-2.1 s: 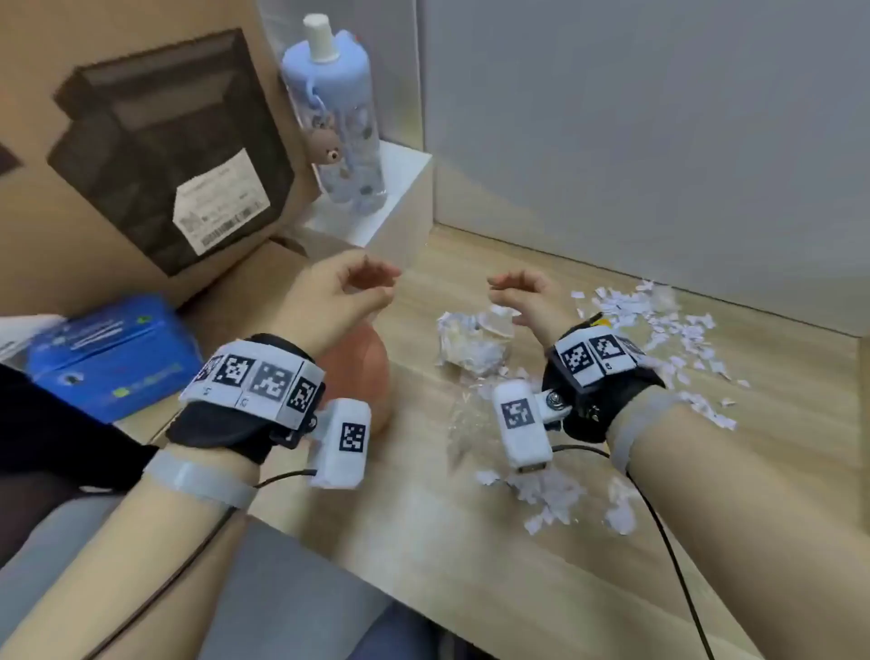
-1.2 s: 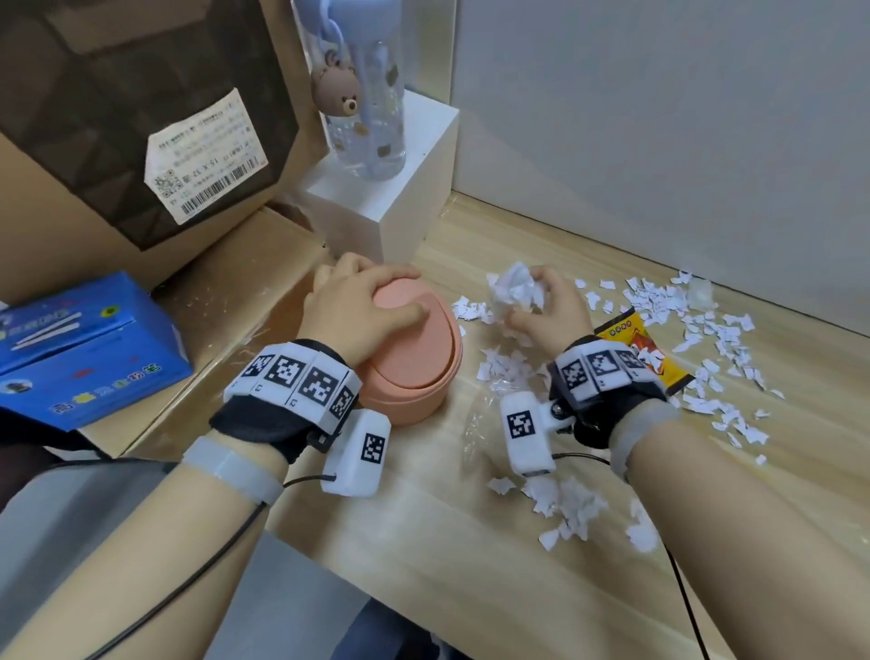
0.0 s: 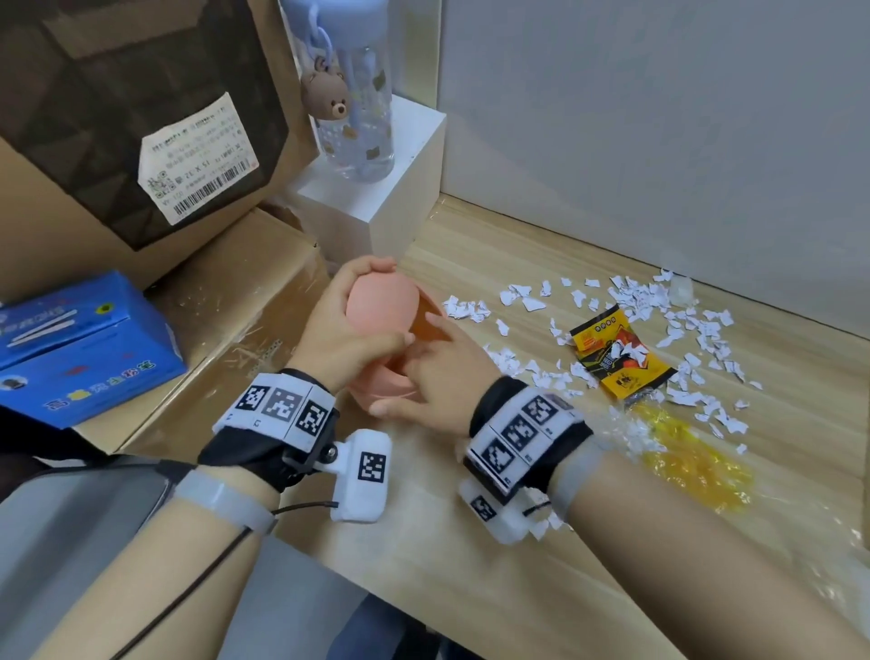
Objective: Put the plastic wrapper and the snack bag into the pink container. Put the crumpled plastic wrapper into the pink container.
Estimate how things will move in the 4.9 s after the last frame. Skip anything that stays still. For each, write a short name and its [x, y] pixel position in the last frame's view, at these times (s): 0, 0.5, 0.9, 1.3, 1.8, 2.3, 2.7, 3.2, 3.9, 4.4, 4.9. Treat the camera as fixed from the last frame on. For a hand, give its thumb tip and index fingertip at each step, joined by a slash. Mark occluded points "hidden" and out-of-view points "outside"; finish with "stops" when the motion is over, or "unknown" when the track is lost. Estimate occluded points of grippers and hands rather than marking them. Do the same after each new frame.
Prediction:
pink swing-lid container: [385, 337] [414, 338] [424, 329] [421, 330] [410, 330] [406, 323] [414, 315] [408, 312] [417, 320] [429, 301] [429, 301]
yellow and red snack bag: [620, 355] [599, 335] [616, 345] [613, 305] [462, 320] [455, 305] hidden hidden [452, 321] stops
clear plastic wrapper: [488, 421] [488, 421] [488, 421] [542, 419] [428, 466] [428, 466] [428, 466] [428, 466] [493, 446] [734, 335] [667, 329]
left hand: [411, 339]/[395, 269] [422, 312]/[400, 251] [429, 305]/[404, 244] [430, 304]/[407, 244] [431, 307]/[408, 243] [433, 307]/[410, 243] [431, 299]/[414, 238] [433, 298]/[417, 237] [428, 291]/[400, 219] [713, 413]/[710, 245] [656, 303]/[644, 235]
right hand: [369, 406]/[388, 371] [583, 327]/[608, 299] [631, 374]/[637, 374] [636, 345]/[635, 336] [477, 296]/[464, 279] [398, 382]/[426, 339] [433, 343]/[428, 316] [395, 370]/[425, 362] [559, 417]/[556, 414] [712, 334]/[730, 325] [702, 406]/[798, 286]

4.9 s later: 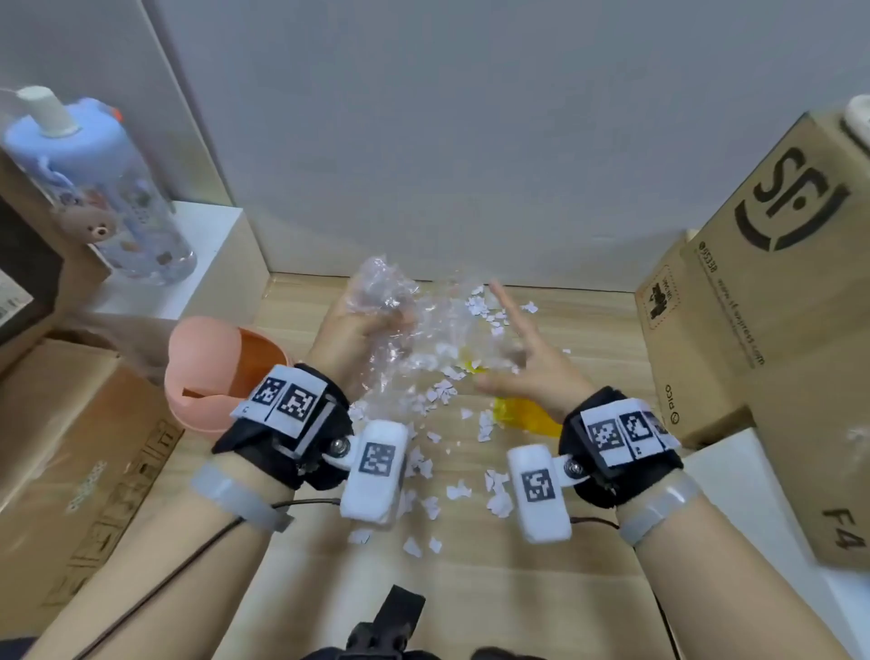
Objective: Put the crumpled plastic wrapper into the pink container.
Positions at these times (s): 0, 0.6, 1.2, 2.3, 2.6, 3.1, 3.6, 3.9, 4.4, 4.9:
clear plastic wrapper: [408, 333] [444, 331] [419, 310] [421, 322] [422, 325] [423, 292] [364, 333] [327, 322] [285, 354] [293, 371]
left hand: [407, 316]/[391, 268] [470, 343]/[420, 257] [436, 323]/[427, 267] [473, 357]/[500, 303] [467, 383]/[506, 334] [481, 281]/[465, 302] [354, 265]/[415, 321] [277, 263]/[316, 287] [222, 352]/[200, 308] [236, 354]/[217, 312]
right hand: [461, 381]/[485, 276] [442, 342]/[461, 321] [416, 360]/[436, 225] [414, 320]/[412, 316] [387, 397]/[384, 268] [380, 396]/[407, 255] [323, 384]/[349, 286] [310, 333]/[299, 298] [275, 376]/[275, 348] [243, 446]/[260, 404]

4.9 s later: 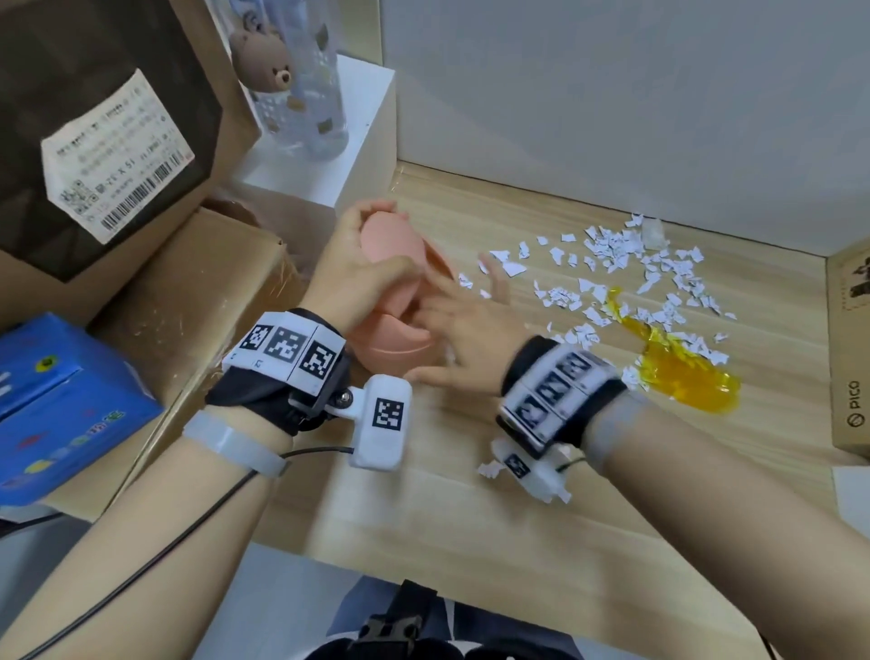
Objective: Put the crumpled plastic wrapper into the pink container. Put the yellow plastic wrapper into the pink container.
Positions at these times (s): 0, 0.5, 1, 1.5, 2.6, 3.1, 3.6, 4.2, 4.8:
pink swing-lid container: [397, 297] [415, 301] [435, 303] [435, 305] [432, 313] [424, 309] [418, 307] [428, 310] [397, 310]
clear plastic wrapper: [431, 284] [431, 303] [431, 303] [431, 303] hidden hidden hidden hidden hidden
yellow plastic wrapper: [684, 373] [684, 373] [686, 375] [666, 373] [445, 243] [481, 254] [470, 268] [469, 302] [431, 295]
left hand: [419, 265]/[397, 208] [425, 263]/[404, 208] [450, 262]/[426, 207] [448, 262]/[423, 210] [453, 261]/[425, 209] [446, 264]/[424, 211] [441, 266]/[424, 214] [455, 269]/[429, 217] [407, 271]/[385, 215]
right hand: [403, 366]/[411, 320] [504, 309]/[498, 277] [664, 386]/[715, 381] [675, 389]/[662, 393] [452, 285]/[463, 247] [460, 285]/[444, 282] [405, 252]/[422, 209] [447, 300]/[453, 282] [432, 362]/[413, 327]

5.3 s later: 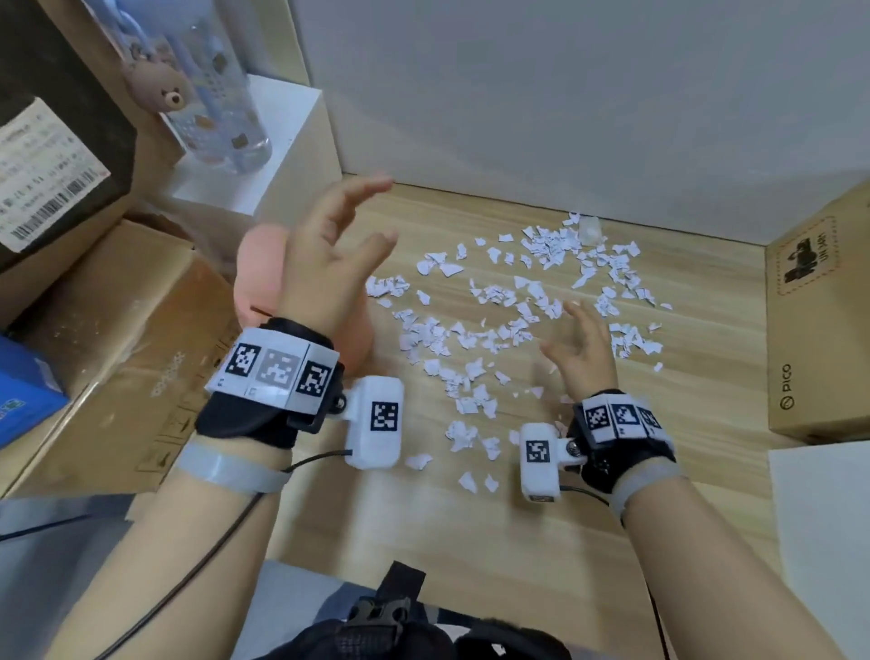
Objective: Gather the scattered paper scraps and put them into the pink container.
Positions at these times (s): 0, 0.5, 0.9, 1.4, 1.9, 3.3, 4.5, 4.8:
white paper scraps: [510, 313] [542, 324] [546, 312] [551, 296] [561, 266] [542, 364] [525, 401] [510, 407]
left hand: [392, 234]/[389, 179] [504, 351]/[499, 319] [423, 284]/[398, 272] [446, 246]/[429, 220] [525, 229]/[535, 227] [490, 307]/[487, 267] [465, 441]/[443, 341] [486, 493]/[463, 377]
right hand: [542, 341]/[560, 301] [504, 392]/[513, 350] [597, 339]/[633, 308] [628, 305]/[669, 277] [601, 269]/[604, 243] [581, 339]/[603, 303] [549, 482]/[569, 369] [502, 491]/[541, 383]

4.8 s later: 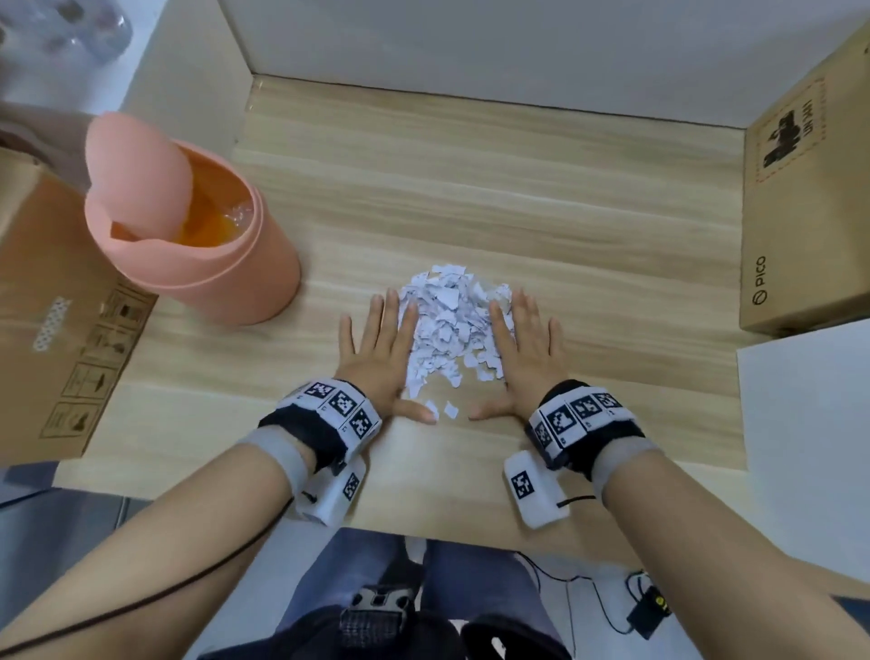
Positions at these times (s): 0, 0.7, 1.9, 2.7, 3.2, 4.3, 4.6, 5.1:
pink swing-lid container: [193, 229] [193, 229] [331, 240] [313, 239] [320, 239] [295, 238] [295, 235] [289, 245]
white paper scraps: [450, 324] [441, 325] [436, 315] [312, 226] [370, 303] [393, 311] [393, 311] [411, 287]
left hand: [444, 421]/[409, 301] [371, 135]/[335, 45] [323, 188]/[290, 97] [307, 182]/[288, 108] [303, 183]/[287, 110] [275, 176]/[249, 104] [268, 181]/[241, 106] [263, 192]/[234, 119]
right hand: [461, 417]/[496, 300] [407, 376]/[430, 274] [477, 337]/[443, 307] [343, 227]/[335, 222] [344, 230]/[323, 203] [354, 261]/[345, 238] [343, 405]/[332, 400] [411, 297]/[413, 268]

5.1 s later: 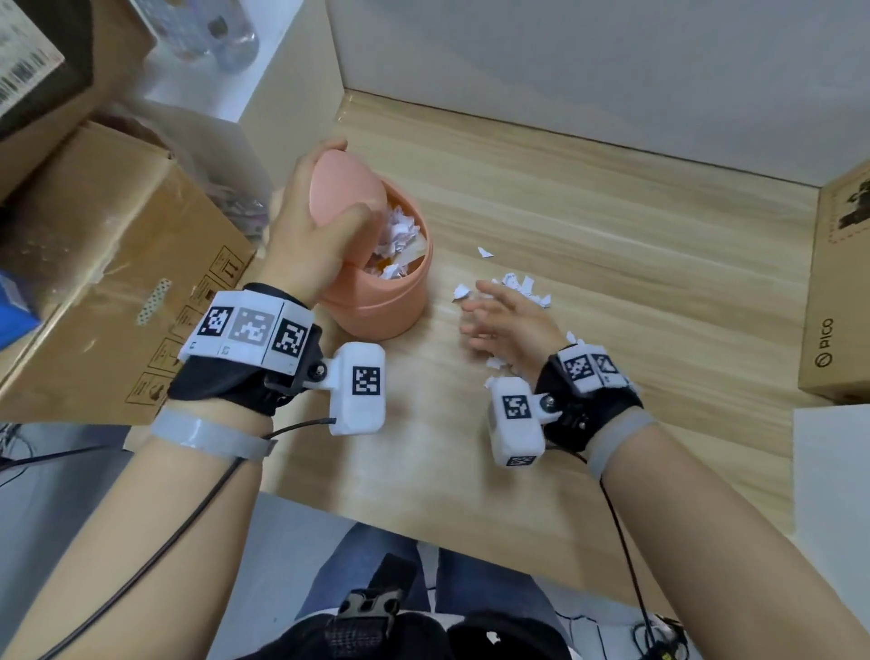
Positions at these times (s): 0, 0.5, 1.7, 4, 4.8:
pink swing-lid container: [374, 253] [385, 247] [426, 253] [422, 256] [443, 257]
white paper scraps: [517, 313] [502, 322] [524, 349] [557, 390] [529, 348]
left hand: [373, 206]/[353, 136] [388, 203]/[369, 130] [436, 204]/[424, 137] [448, 205]/[432, 137] [459, 206]/[446, 138]
right hand: [475, 315]/[477, 286] [462, 331]/[445, 311] [537, 341]/[524, 335] [440, 318]/[435, 288] [539, 392]/[549, 349]

